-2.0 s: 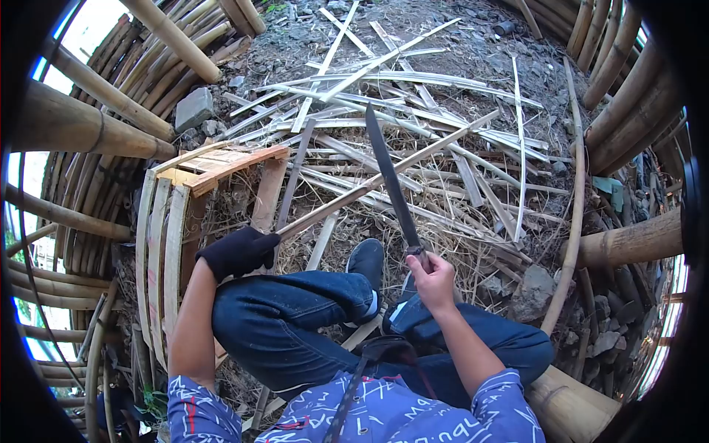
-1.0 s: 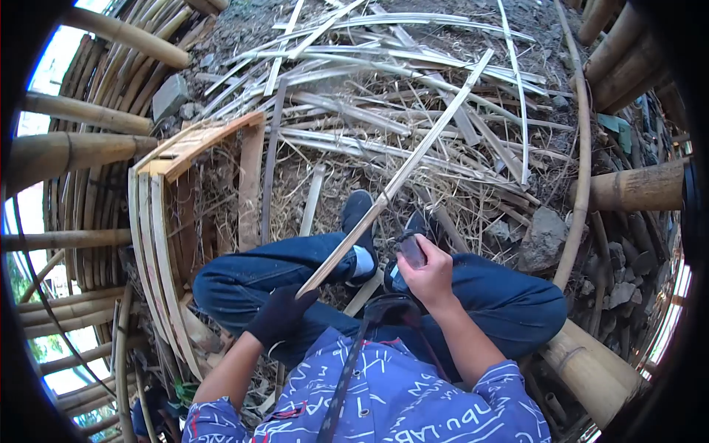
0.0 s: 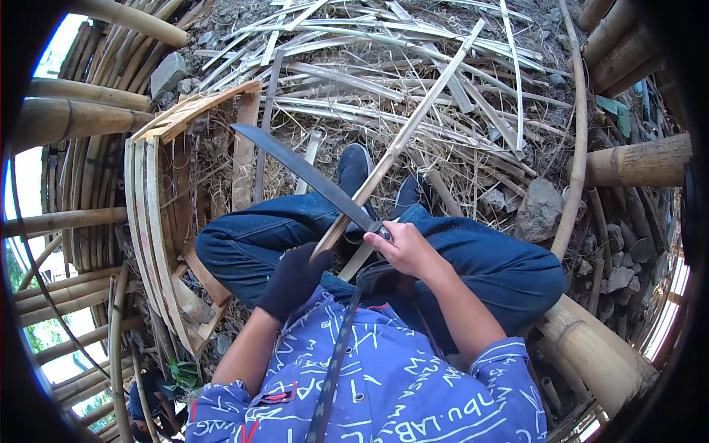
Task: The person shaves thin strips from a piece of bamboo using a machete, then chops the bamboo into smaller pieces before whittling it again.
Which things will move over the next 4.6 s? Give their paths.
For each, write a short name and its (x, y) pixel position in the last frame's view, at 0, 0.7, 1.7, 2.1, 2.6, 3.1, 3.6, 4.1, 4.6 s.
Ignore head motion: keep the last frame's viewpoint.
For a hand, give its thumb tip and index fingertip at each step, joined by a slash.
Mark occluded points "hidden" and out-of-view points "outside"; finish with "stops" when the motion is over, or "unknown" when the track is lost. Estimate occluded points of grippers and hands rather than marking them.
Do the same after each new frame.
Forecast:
machete: (316, 179) (368, 228) (309, 174) (301, 195) (308, 206) (379, 136) (367, 130) (379, 123) (362, 128)
long split bamboo strip: (397, 147) (397, 165) (400, 152) (404, 152) (402, 168) (394, 173) (393, 183) (392, 183) (381, 183)
left hand: (328, 253)/(323, 256) (342, 269)/(357, 260) (353, 269)/(350, 264) (374, 273)/(368, 269) (380, 276)/(389, 264) (382, 270)/(375, 282) (387, 273)/(377, 280) (391, 285)/(367, 288) (372, 287)/(354, 287)
right hand: (366, 234)/(383, 237) (373, 223)/(375, 254) (380, 253)/(388, 250) (385, 250)/(389, 247) (401, 241)/(407, 237) (423, 207)/(427, 213) (426, 202)/(433, 205) (427, 195)/(433, 198) (414, 192)/(421, 193)

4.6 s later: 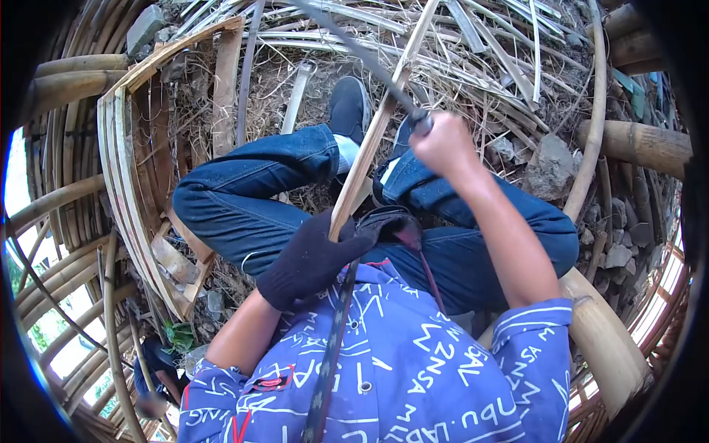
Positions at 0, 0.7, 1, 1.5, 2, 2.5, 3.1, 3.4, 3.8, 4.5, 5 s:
machete: (360, 53) (358, 50) (301, 147) (322, 99) (461, 38) (290, 156) (287, 140) (323, 90) (289, 150) (293, 142) (268, 159)
long split bamboo strip: (383, 113) (380, 125) (367, 125) (358, 132) (377, 107) (386, 135) (370, 145) (367, 151) (362, 140) (360, 149) (356, 162)
left hand: (371, 241)/(349, 240) (342, 250)/(332, 257) (316, 253)/(309, 271) (312, 243)/(310, 263) (346, 232)/(337, 248) (376, 259)/(350, 259) (361, 249)/(341, 244) (358, 249)/(337, 242) (363, 244)/(336, 239) (359, 255)/(331, 248) (355, 251)/(328, 243)
right hand: (420, 129)/(429, 130) (436, 118)/(445, 117) (422, 142)/(430, 137) (430, 143)/(436, 142) (449, 129)/(457, 139) (408, 206)/(417, 203) (403, 187)/(409, 184) (417, 155)/(424, 152) (379, 212)/(397, 199) (394, 197)/(413, 188) (378, 193)/(400, 185)

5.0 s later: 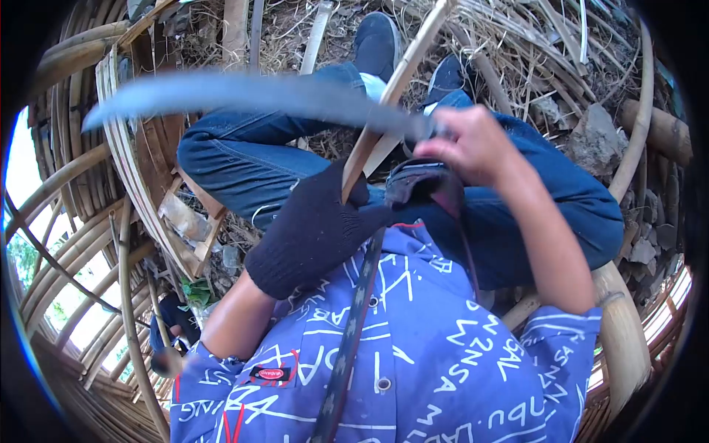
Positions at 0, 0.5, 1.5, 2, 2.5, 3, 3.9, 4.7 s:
machete: (277, 95) (329, 18) (403, 28) (393, 28) (320, 52) outside (393, 16) outside
long split bamboo strip: (390, 97) (385, 98) (378, 109) (360, 112) (372, 100) (363, 81) (376, 80) (411, 56)
left hand: (386, 211)/(351, 199) (376, 216)/(346, 200) (365, 231)/(333, 219) (350, 241)/(320, 232) (339, 250)/(309, 239) (337, 242)/(303, 233) (334, 245)/(298, 236) (327, 167)/(330, 209)
right hand: (418, 138)/(442, 132) (427, 104)/(453, 116) (431, 88)/(460, 110) (429, 82)/(462, 102) (425, 90)/(463, 107) (432, 68)/(463, 93) (431, 66)/(456, 96) (489, 29)/(493, 78)

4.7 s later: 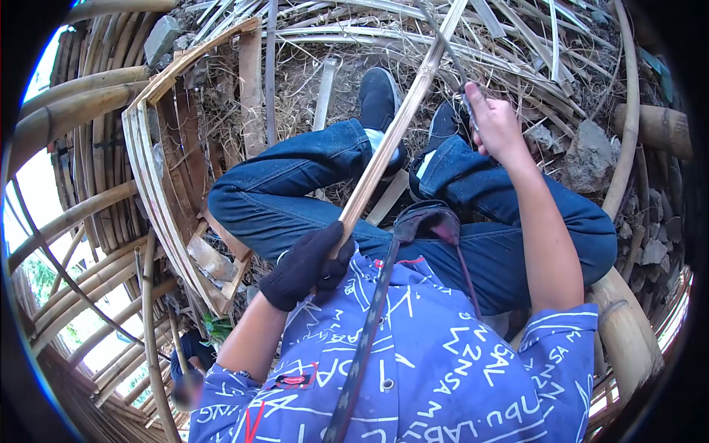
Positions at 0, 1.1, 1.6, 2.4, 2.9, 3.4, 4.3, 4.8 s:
machete: (446, 47) (395, 61) (360, 120) (383, 77) (410, 76) (315, 160) (385, 54) (356, 91)
long split bamboo strip: (401, 122) (430, 128) (421, 131) (400, 141) (403, 140) (400, 131) (413, 115) (414, 93)
left hand: (339, 222)/(344, 254) (378, 238)/(371, 270) (382, 238)/(373, 269) (369, 235)/(363, 265) (374, 241)/(366, 264) (368, 246)/(365, 238) (365, 249)/(358, 270) (361, 251)/(355, 261)
right hand: (468, 81)/(477, 125) (453, 153)/(476, 172) (433, 189)/(462, 206) (447, 152)/(472, 166) (449, 147)/(473, 160) (414, 196)/(451, 187) (461, 118)/(487, 137) (443, 139)/(472, 146)

